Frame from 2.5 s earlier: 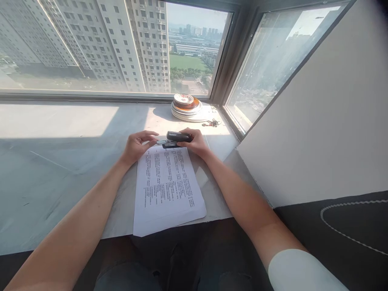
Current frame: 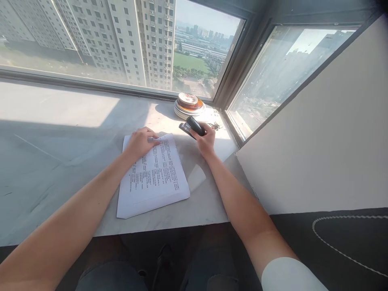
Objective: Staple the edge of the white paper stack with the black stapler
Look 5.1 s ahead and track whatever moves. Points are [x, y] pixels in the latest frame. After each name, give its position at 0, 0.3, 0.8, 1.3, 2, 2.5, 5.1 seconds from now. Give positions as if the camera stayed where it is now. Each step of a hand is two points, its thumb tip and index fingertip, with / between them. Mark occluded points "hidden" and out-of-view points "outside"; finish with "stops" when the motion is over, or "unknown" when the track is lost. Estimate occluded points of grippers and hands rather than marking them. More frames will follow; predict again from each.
black stapler: [193, 128] [191, 133] [190, 146] [191, 157] stops
white printed paper stack: [152, 174] [152, 171] [155, 168] [155, 169] [155, 168] stops
left hand: [159, 141]/[159, 139] [159, 141]/[159, 134] [156, 137]/[155, 128] [155, 136]/[155, 133] [156, 136]/[153, 134] stops
right hand: [190, 129]/[193, 125] [188, 136]/[191, 131] [190, 150]/[190, 142] [188, 161]/[188, 156] [185, 145]/[192, 157] stops

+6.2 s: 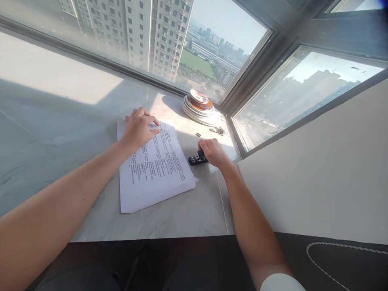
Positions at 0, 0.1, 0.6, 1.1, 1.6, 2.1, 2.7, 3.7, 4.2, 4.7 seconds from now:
black stapler: [199, 157] [202, 154] [201, 147] [200, 148] [200, 148] [200, 147] [200, 148] [203, 143] [208, 136] [166, 140]
white printed paper stack: [153, 164] [153, 166] [150, 172] [154, 175] [154, 175] [154, 175] [154, 175] [151, 165] [154, 165] [160, 174]
left hand: [160, 130]/[157, 127] [160, 130]/[158, 128] [166, 134]/[167, 132] [177, 156]/[184, 157] [178, 157]/[187, 160] [177, 157]/[188, 165] [178, 158]/[188, 165] [166, 138]/[167, 132] [168, 139]/[169, 133] [126, 114]/[138, 113]
right hand: [201, 140]/[205, 152] [204, 138]/[208, 150] [208, 128]/[210, 143] [208, 129]/[210, 143] [208, 129]/[210, 142] [208, 129]/[210, 142] [207, 129]/[209, 142] [206, 131]/[209, 143] [205, 137]/[211, 140] [165, 143]/[176, 147]

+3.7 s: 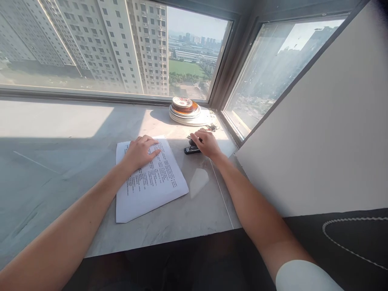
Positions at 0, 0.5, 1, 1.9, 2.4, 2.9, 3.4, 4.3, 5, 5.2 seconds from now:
black stapler: [193, 145] [198, 137] [156, 152] [189, 157] [189, 157] [189, 157] [189, 157] [158, 169] [163, 165] [161, 166]
white printed paper stack: [149, 177] [151, 177] [162, 184] stops
left hand: [159, 150]/[159, 144] [160, 150]/[162, 144] [117, 139]/[127, 135] [119, 142]/[124, 138] [94, 148]/[100, 143] [44, 185]/[38, 177] [32, 181]/[32, 178] [28, 183]/[27, 177] [143, 184]/[147, 170] [140, 182]/[146, 169]
right hand: [192, 134]/[199, 143] [195, 139]/[202, 139] [155, 155]/[165, 156] [190, 139]/[188, 135] [157, 146]/[157, 136] [114, 154]/[118, 142] [150, 151]/[148, 138] [157, 182]/[162, 167] [164, 172]/[170, 166] [165, 175]/[168, 169]

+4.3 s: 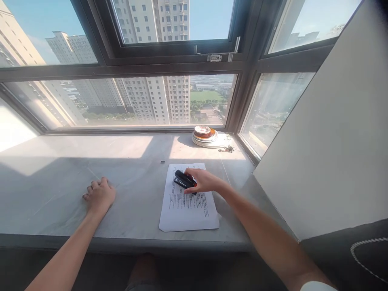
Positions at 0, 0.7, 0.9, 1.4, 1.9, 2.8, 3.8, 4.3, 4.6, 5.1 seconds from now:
black stapler: [185, 181] [189, 178] [187, 179] [188, 181] [187, 182] [169, 179] [186, 183] stops
small strip of staples: hidden hidden hidden hidden hidden hidden [165, 198] [216, 165] [212, 161] hidden
left hand: [109, 184]/[107, 181] [174, 192]/[176, 182] [172, 191]/[176, 181] [172, 191]/[176, 183] [173, 190]/[173, 179] [151, 174]/[160, 175] [171, 200]/[169, 200] [167, 191]/[167, 194] [161, 183]/[164, 187] [162, 162]/[164, 160]
right hand: [185, 190]/[188, 179] [190, 183]/[194, 179] [191, 185]/[193, 181] [197, 186]/[193, 176] [199, 184]/[197, 183] [179, 184]/[169, 179] [166, 197]/[159, 197] [218, 162]/[217, 162] [215, 161]/[215, 161] [208, 158]/[208, 163]

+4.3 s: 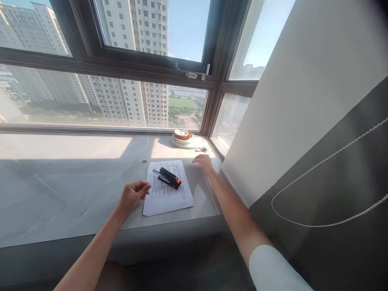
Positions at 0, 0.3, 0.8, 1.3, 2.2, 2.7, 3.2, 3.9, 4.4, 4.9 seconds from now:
black stapler: [169, 179] [169, 179] [169, 179] [169, 179] [174, 168] [174, 168] [173, 168] [174, 166] [179, 166] [172, 168]
left hand: [151, 185]/[151, 188] [145, 178]/[147, 182] [144, 162]/[146, 160] [150, 160]/[151, 159] [160, 166]/[165, 162] [165, 170]/[166, 168] [166, 169]/[166, 167] [165, 169]/[166, 167] [165, 171]/[168, 167] [165, 168]/[165, 165]
right hand: [194, 159]/[194, 160] [192, 160]/[192, 160] [186, 157]/[187, 161] [176, 164]/[176, 164] [173, 167]/[171, 162] [173, 168]/[171, 164] [172, 168]/[169, 164] [173, 166]/[170, 163] [178, 163]/[174, 161] [174, 164]/[170, 161]

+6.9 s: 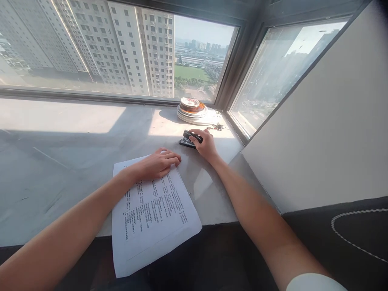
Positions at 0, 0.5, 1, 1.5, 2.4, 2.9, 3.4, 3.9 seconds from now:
black stapler: [190, 139] [187, 143] [186, 143] [185, 143] [183, 148] stops
white printed paper stack: [152, 209] [151, 210] [148, 212] [147, 213] [149, 207] [149, 208] [150, 206] [152, 198]
left hand: [170, 165]/[179, 169] [169, 159]/[175, 157] [167, 154]/[164, 156] [172, 158]/[171, 158] [169, 152]/[170, 153] [168, 152]/[171, 150] [169, 149]/[170, 150] [162, 144]/[161, 147]
right hand: [191, 136]/[188, 133] [186, 140]/[182, 136] [186, 140]/[182, 136] [186, 141]/[182, 136] [183, 145]/[174, 141] [178, 146]/[178, 144] [181, 143]/[180, 141] [181, 143]/[181, 140]

